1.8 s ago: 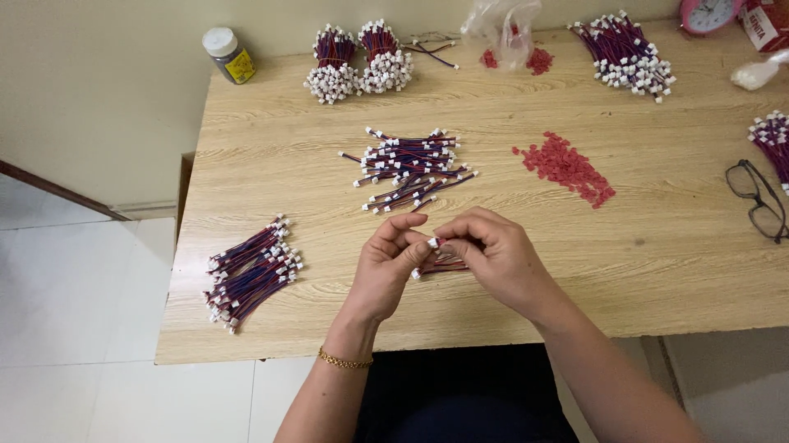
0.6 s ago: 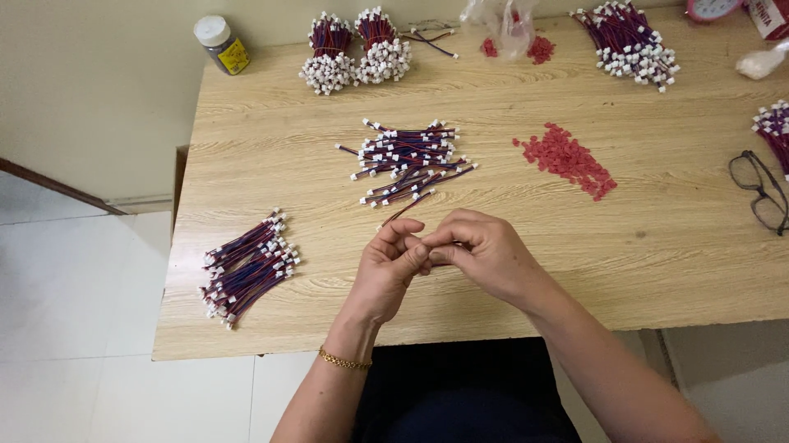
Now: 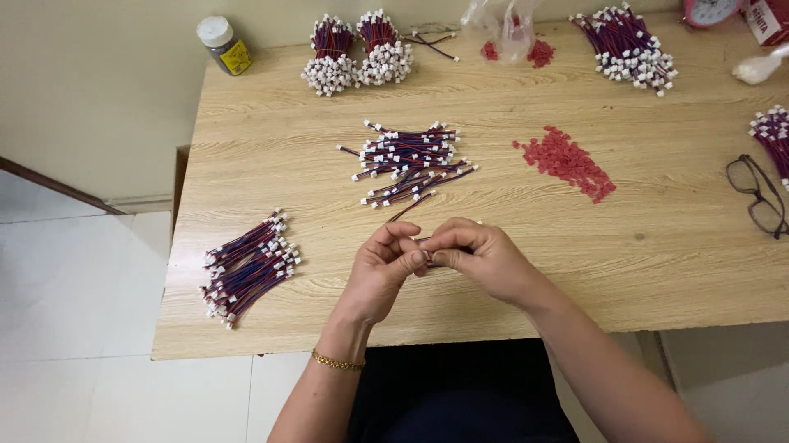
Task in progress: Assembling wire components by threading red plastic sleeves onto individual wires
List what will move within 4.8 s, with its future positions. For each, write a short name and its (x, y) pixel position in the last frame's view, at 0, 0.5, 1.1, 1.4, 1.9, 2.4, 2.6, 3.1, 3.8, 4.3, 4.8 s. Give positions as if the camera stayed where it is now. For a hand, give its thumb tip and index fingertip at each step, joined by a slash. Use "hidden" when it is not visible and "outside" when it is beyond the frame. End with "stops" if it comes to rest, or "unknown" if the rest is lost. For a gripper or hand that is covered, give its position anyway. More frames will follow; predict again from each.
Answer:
red and blue wire with white connectors: (407, 209) (407, 209) (411, 203) (421, 215) (425, 197) (432, 198) (433, 214) (434, 229) (447, 233) (441, 240) (442, 239)
left hand: (424, 253)/(416, 232) (427, 263)/(423, 239) (392, 233)/(385, 223) (389, 230)/(387, 224) (391, 216)/(390, 208) (406, 221)/(404, 207) (412, 224)/(411, 213) (418, 227)/(421, 215) (426, 229)/(419, 211) (422, 236)/(415, 214) (425, 238)/(419, 214)
right hand: (428, 258)/(423, 251) (427, 263)/(424, 255) (539, 180)/(534, 165) (546, 182)/(543, 174) (519, 174)/(524, 173) (494, 201)/(496, 188) (455, 229)/(446, 221) (438, 233)/(433, 226) (437, 231)/(436, 219) (433, 240)/(428, 230) (428, 241)/(425, 231)

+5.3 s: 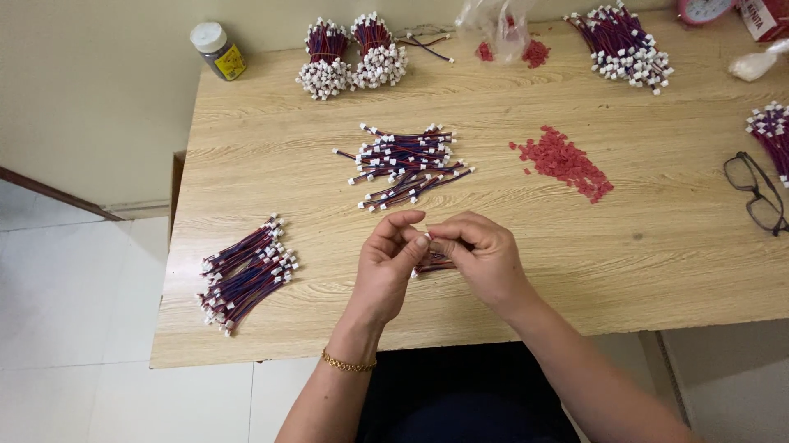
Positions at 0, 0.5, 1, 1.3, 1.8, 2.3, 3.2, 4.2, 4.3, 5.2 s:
red and blue wire with white connectors: hidden hidden hidden (404, 194) (405, 198) (423, 212) (437, 241) (430, 250) (441, 244) hidden
red and blue wire with white connectors: hidden hidden hidden hidden hidden hidden (515, 220) (515, 220) (505, 214) (443, 195)
left hand: (427, 239)/(421, 216) (432, 267)/(432, 236) (409, 245)/(410, 236) (385, 213)/(382, 200) (388, 214)/(380, 209) (399, 220)/(398, 211) (421, 237)/(415, 219) (423, 261)/(422, 243) (418, 258)/(418, 247) (406, 221)/(407, 210)
right hand: (427, 239)/(427, 231) (429, 263)/(430, 254) (522, 180)/(525, 170) (521, 171)/(529, 169) (504, 178)/(509, 182) (447, 218)/(445, 217) (427, 240)/(425, 236) (430, 258)/(430, 251) (474, 224)/(469, 216) (525, 148)/(513, 145)

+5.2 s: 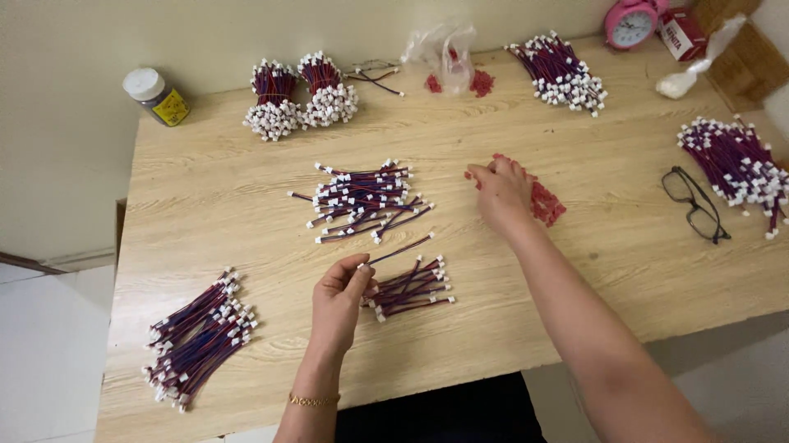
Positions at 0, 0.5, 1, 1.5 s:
red and blue wire with white connectors: (399, 250) (408, 252) (424, 269) (405, 272)
small red plastic sleeve: hidden (482, 234) (482, 234) (435, 251)
left hand: (367, 269)/(368, 258) (372, 269)/(373, 259) (384, 281)/(386, 272) (379, 277)/(380, 265)
right hand: (481, 180)/(468, 177) (494, 210)/(492, 202) (494, 229)/(496, 226) (438, 266)/(432, 244)

